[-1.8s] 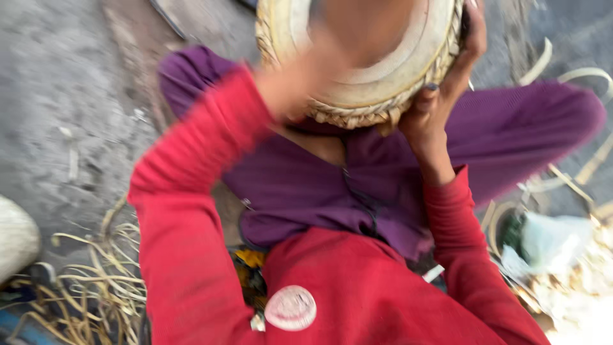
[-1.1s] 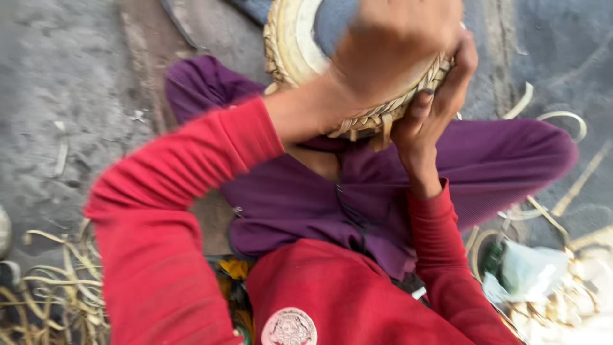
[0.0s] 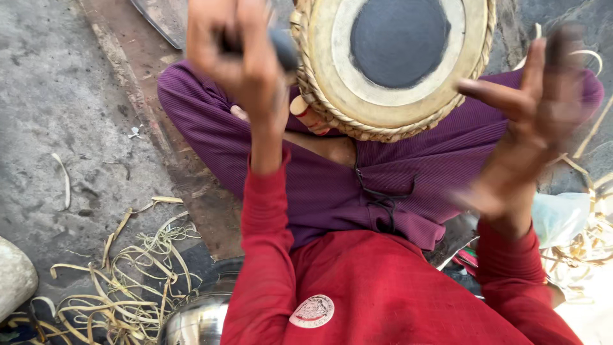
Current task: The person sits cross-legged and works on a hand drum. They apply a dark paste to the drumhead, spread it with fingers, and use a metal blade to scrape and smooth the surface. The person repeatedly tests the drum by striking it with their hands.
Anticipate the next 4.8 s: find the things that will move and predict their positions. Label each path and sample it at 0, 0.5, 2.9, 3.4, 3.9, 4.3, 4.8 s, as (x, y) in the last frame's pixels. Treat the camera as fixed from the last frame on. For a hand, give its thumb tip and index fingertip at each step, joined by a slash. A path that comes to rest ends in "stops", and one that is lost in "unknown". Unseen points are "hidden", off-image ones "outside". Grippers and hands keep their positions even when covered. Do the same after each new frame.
large metal drum with red pegs: hidden hidden hidden hidden hidden outside (521, 55)
smooth black stone: (273, 50) (301, 158) outside (327, 7) outside (319, 24) (332, 65)
left hand: outside/(245, 37) (341, 151)/(292, 113) outside outside outside (419, 29)/outside (425, 99)/(416, 9)
right hand: (429, 162)/(453, 107) (404, 127)/(391, 107) unknown

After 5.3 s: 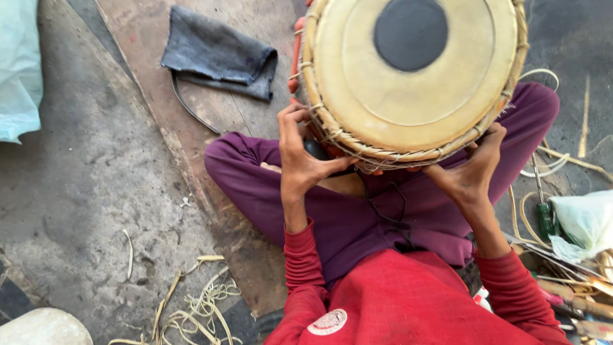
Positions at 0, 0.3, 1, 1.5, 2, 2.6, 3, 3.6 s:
large metal drum with red pegs: (412, 77) (369, 86) (355, 78) (350, 72) (349, 65) (352, 83) (349, 81) (352, 88)
smooth black stone: (316, 150) (303, 176) (300, 169) (270, 167) (249, 104) (248, 116) (252, 119) (201, 98)
left hand: (354, 155)/(309, 111) (341, 174)/(286, 137) (335, 166)/(281, 134) (303, 172)/(274, 139) (279, 85)/(243, 44) (278, 99)/(240, 59) (280, 102)/(242, 62) (228, 72)/(209, 59)
right hand: (423, 154)/(472, 129) (410, 166)/(456, 122) (411, 146)/(435, 87) (438, 141)/(450, 55) (415, 132)/(429, 46) (386, 132)/(378, 84) (389, 126)/(393, 74) (380, 65)/(385, 34)

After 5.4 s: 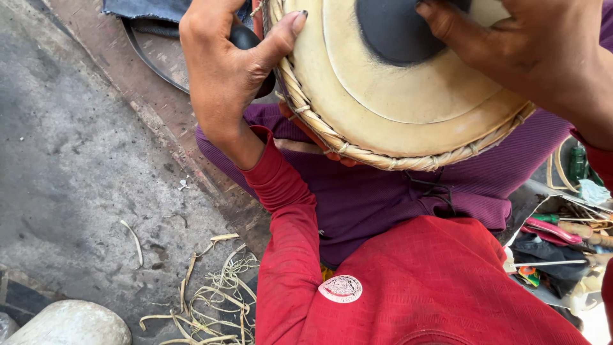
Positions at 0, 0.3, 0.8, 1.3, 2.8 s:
large metal drum with red pegs: (402, 69) (401, 69) (396, 76) (396, 79) (412, 80)
smooth black stone: (249, 50) (243, 49) (238, 55) (239, 58) (240, 67)
left hand: (298, 22)/(263, 2) (290, 28)/outside (288, 35)/outside (286, 39)/(253, 1) (285, 42)/(254, 6)

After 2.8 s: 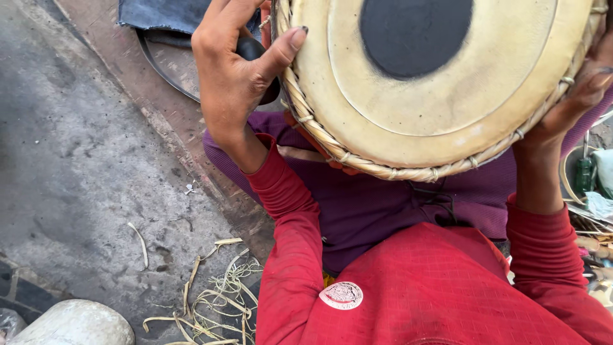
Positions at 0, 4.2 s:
large metal drum with red pegs: (426, 75) (414, 40)
smooth black stone: (255, 58) outside
right hand: (574, 70)/(596, 4) outside

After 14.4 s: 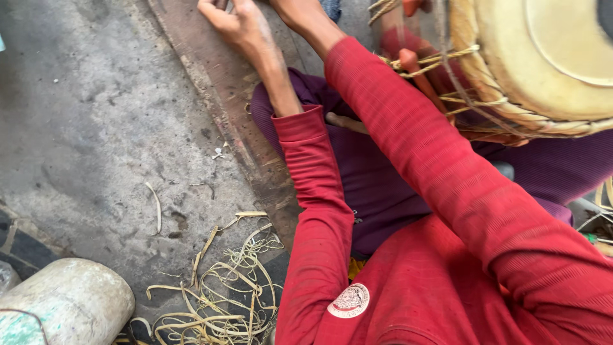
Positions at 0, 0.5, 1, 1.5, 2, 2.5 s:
large metal drum with red pegs: (517, 62) (517, 62) (517, 62) (517, 62) (534, 34) (546, 34)
curved metal blade: hidden (227, 40) (224, 23) (220, 1) stops

